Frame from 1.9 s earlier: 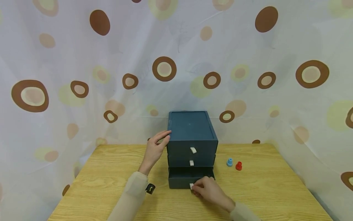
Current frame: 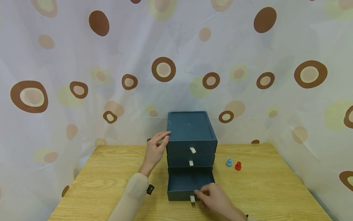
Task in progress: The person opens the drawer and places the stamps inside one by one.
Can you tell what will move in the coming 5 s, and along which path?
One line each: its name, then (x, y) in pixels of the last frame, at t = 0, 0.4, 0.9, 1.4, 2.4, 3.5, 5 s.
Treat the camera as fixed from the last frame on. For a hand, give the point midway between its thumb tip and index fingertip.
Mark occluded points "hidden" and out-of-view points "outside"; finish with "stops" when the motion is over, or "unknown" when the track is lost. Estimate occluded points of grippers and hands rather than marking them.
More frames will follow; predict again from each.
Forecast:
right hand: (199, 193) (204, 175) (212, 163) (221, 157) (244, 151) (239, 161) (236, 155)

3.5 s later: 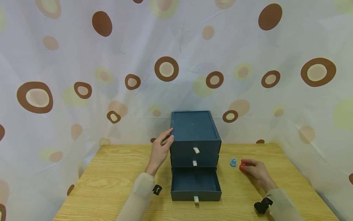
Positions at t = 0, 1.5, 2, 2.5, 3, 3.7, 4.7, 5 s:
small red stamp: (243, 166) (240, 161) (234, 161) (226, 163) (221, 167) (211, 171) (194, 178) (190, 179)
right hand: (243, 161) (240, 155) (235, 156) (228, 158) (222, 161) (213, 166) (195, 173) (191, 174)

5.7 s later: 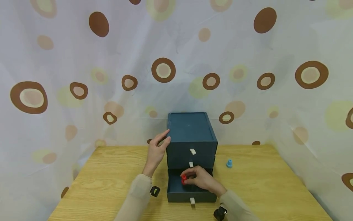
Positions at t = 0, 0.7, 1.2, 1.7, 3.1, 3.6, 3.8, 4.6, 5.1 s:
right hand: (186, 176) (187, 177) (186, 176) (193, 171) (217, 162) (227, 159) (232, 159) (236, 158) (232, 156)

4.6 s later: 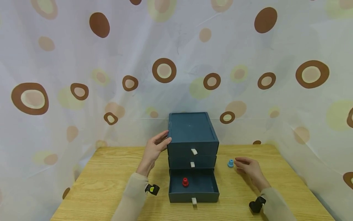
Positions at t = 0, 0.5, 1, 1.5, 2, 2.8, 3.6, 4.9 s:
small light blue stamp: (231, 163) (231, 163) (231, 163) (230, 163) (229, 163) (220, 165) (213, 173) (199, 179)
right hand: (237, 158) (233, 156) (232, 159) (231, 158) (230, 156) (221, 160) (215, 167) (199, 174)

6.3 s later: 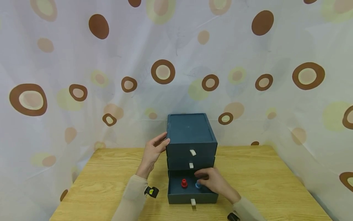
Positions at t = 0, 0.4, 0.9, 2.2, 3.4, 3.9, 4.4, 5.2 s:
dark blue drawer with white pull tab: (192, 187) (192, 187) (192, 187) (192, 187) (193, 185) (192, 182) (191, 180) (191, 178)
right hand: (199, 175) (199, 176) (198, 181) (195, 204) (194, 198) (193, 192) (192, 188) (192, 182)

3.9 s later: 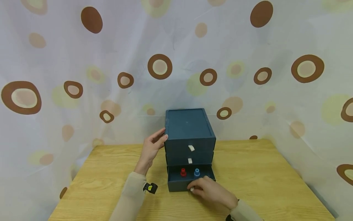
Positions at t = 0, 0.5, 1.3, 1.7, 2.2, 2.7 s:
dark blue drawer with white pull tab: (191, 178) (190, 176) (190, 173) (189, 172) stops
right hand: (192, 188) (191, 183) (191, 178) (190, 174) (190, 171) (190, 170)

